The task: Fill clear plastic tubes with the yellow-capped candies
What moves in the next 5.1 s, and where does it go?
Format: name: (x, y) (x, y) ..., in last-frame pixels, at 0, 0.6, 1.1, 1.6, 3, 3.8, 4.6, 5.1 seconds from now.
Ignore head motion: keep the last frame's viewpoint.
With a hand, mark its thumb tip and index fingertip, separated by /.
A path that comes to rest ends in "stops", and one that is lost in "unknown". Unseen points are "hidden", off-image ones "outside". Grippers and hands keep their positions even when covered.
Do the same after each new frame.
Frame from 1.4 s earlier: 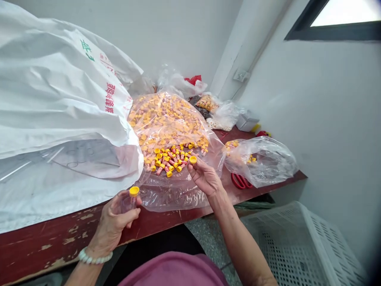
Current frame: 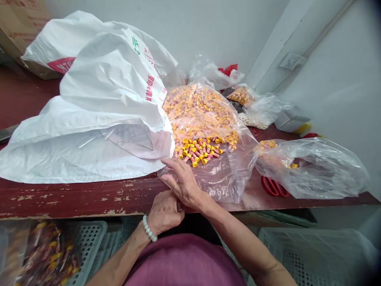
bunch of clear plastic tubes: (173, 186) (167, 184) (168, 185) (162, 180) (171, 185) (165, 183) (160, 185) (158, 189)
yellow-capped candy: hidden (184, 172) (173, 186) (165, 181) hidden hidden hidden hidden
left hand: (179, 206)/(183, 202) (172, 194)/(174, 184) (174, 194)/(175, 181) (167, 191)/(168, 183) unknown
right hand: (170, 169)/(168, 157) (187, 172)/(184, 168) (183, 193)/(176, 180) (204, 162)/(207, 160) (177, 179)/(169, 175) (173, 185)/(172, 180) (154, 213)/(155, 180) (157, 208)/(158, 175)

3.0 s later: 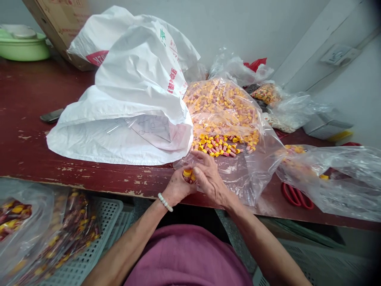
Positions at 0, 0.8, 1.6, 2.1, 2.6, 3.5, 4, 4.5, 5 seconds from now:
bunch of clear plastic tubes: (188, 176) (181, 173) (177, 174) (175, 177) (174, 180) (158, 184) (102, 202) hidden hidden
yellow-capped candy: hidden hidden (215, 166) (215, 166) (215, 166) (215, 166) (215, 166) (215, 166) (206, 167)
right hand: (194, 170)/(186, 166) (189, 176)/(188, 171) (170, 199)/(173, 169) (172, 195)/(176, 165) (176, 195)/(178, 167) (168, 199)/(162, 169) (128, 221)/(125, 180) (228, 164)/(224, 157) (213, 165)/(214, 168)

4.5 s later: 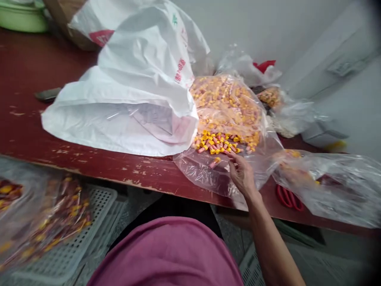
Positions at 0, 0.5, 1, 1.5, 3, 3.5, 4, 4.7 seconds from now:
yellow-capped candy: (214, 163) (205, 163) (202, 178) (198, 171) hidden (295, 189) hidden hidden
clear plastic tube: hidden hidden (203, 181) (200, 173) hidden (198, 156) (195, 164) (190, 174)
left hand: (164, 166)/(168, 161) (148, 176)/(148, 164) (209, 185)/(204, 184) (212, 183)/(204, 178) (227, 169)/(225, 169) (210, 162)/(207, 151) unknown
right hand: (229, 161)/(226, 154) (214, 161)/(214, 164) (215, 177)/(215, 183) (213, 173)/(209, 173) (231, 159)/(225, 159) (332, 176)/(319, 171) (379, 185)/(367, 180) (227, 149)/(224, 147)

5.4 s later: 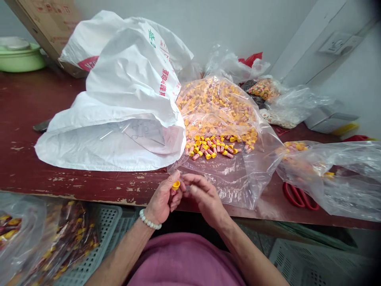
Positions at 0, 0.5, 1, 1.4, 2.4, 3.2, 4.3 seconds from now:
clear plastic tube: (174, 191) (120, 187) (92, 185) (121, 164) (109, 164) (125, 178) (159, 187)
yellow-capped candy: (176, 187) (119, 183) (91, 182) (121, 161) (108, 161) (126, 175) (161, 185)
bunch of clear plastic tubes: hidden hidden hidden (140, 149) (135, 161) (147, 170) (171, 182)
left hand: (178, 174)/(182, 189) (126, 172)/(131, 179) (104, 174)/(110, 180) (130, 158)/(131, 160) (128, 157)/(127, 156) (151, 170)/(150, 161) (176, 187)/(177, 179)
right hand: (191, 187)/(186, 179) (153, 152)/(144, 147) (130, 143)/(129, 134) (146, 161)/(140, 149) (142, 165)/(142, 152) (172, 165)/(166, 156) (187, 168)/(181, 170)

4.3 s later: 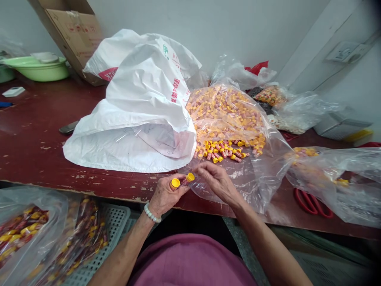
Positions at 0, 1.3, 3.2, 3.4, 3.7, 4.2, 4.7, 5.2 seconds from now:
bunch of clear plastic tubes: hidden hidden hidden hidden hidden (159, 147) (152, 161) (154, 164)
left hand: (189, 187)/(190, 179) (194, 192)/(191, 190) unknown
right hand: (200, 168)/(194, 170) (189, 191)/(190, 173) (204, 166)/(203, 159) (187, 168)/(180, 162) (174, 153)/(166, 144) (171, 151)/(164, 148) (157, 163)/(153, 154) (163, 161)/(165, 159)

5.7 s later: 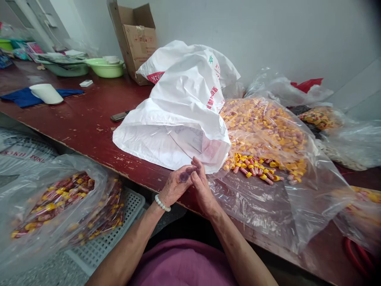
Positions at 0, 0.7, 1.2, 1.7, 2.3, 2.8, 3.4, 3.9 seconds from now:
bunch of clear plastic tubes: (187, 174) (187, 174) (197, 186) (201, 182) (211, 187) (213, 192) (207, 188) (213, 192)
yellow-capped candy: hidden hidden (217, 182) (208, 180) (218, 186) (222, 190) (214, 185) hidden
yellow-capped candy: hidden hidden hidden hidden (252, 171) (219, 186) (205, 183) hidden
left hand: (196, 177)/(197, 168) (197, 177)/(195, 166) (209, 192)/(209, 181) (211, 191)/(208, 184) (223, 197)/(219, 189) (226, 202)/(223, 193) (219, 199)/(216, 195) (230, 206)/(223, 197)
right hand: (196, 173)/(195, 159) (248, 172)/(247, 170) (219, 185)/(214, 171) (231, 180)/(228, 173) (252, 173)/(247, 169) (227, 192)/(220, 186) (253, 168)/(252, 164) (228, 190)/(222, 183)

